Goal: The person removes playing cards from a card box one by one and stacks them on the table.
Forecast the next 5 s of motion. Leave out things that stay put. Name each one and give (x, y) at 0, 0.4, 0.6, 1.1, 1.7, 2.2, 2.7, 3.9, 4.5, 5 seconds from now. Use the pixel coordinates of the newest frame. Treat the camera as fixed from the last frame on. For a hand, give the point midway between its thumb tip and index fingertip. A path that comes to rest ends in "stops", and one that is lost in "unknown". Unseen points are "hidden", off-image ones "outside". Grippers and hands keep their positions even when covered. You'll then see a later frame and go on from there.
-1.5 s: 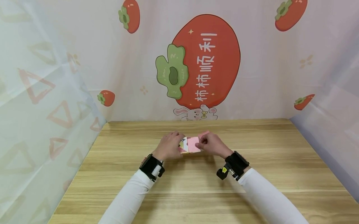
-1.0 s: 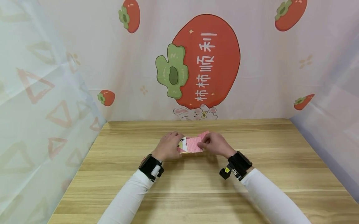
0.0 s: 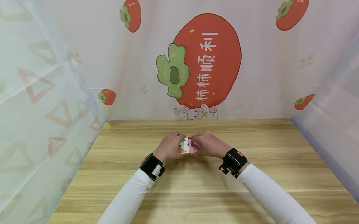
pink-backed playing card: (193, 146) (193, 146) (195, 145) (200, 140) (205, 133) (206, 133) (206, 134) stops
left hand: (181, 147) (181, 147) (180, 147) (177, 147) stops
right hand: (190, 151) (193, 151) (195, 151) (199, 145) (203, 137) (203, 139) (204, 142) stops

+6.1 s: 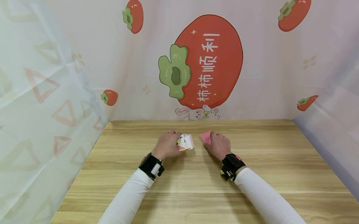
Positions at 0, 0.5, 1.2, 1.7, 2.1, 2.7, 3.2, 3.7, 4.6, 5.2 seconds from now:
right hand: (206, 142) (206, 141) (190, 141) (189, 144) (189, 146) (191, 147) (197, 145) (199, 144) (191, 150) (198, 149)

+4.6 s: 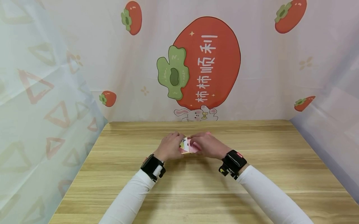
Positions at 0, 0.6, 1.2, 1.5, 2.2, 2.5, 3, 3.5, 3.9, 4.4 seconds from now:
pink-backed playing card: (193, 146) (194, 145) (199, 140) (202, 135) (206, 135) stops
right hand: (190, 150) (197, 150) (200, 146) (201, 142) (205, 142) (204, 144) stops

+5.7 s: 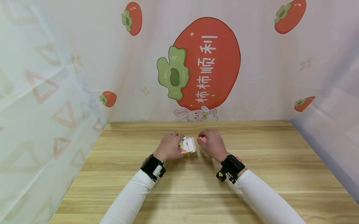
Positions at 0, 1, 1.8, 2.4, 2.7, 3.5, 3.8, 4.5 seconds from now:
pink-backed playing card: hidden hidden (196, 145) (195, 145) (194, 145) (194, 145) (195, 145) (202, 135)
right hand: (196, 139) (190, 148) (199, 146) (194, 143) (192, 149) (193, 151) (196, 151) (201, 141)

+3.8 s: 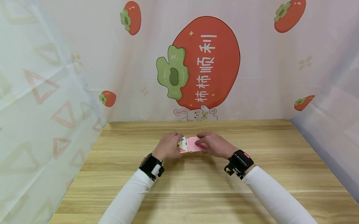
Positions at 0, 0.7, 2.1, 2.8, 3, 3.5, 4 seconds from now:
pink-backed playing card: (195, 144) (202, 135) stops
right hand: (196, 150) (201, 140) (203, 144) stops

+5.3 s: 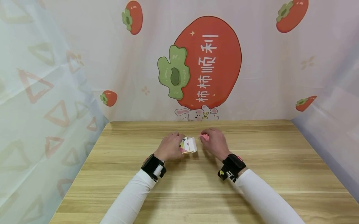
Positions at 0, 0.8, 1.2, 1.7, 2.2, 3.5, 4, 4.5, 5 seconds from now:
pink-backed playing card: hidden hidden hidden (194, 145) (196, 144) (195, 146) (197, 145) (202, 139) (207, 135)
right hand: (198, 137) (189, 146) (191, 146) (194, 147) (200, 144) (193, 151) (197, 150) (202, 145) (206, 140)

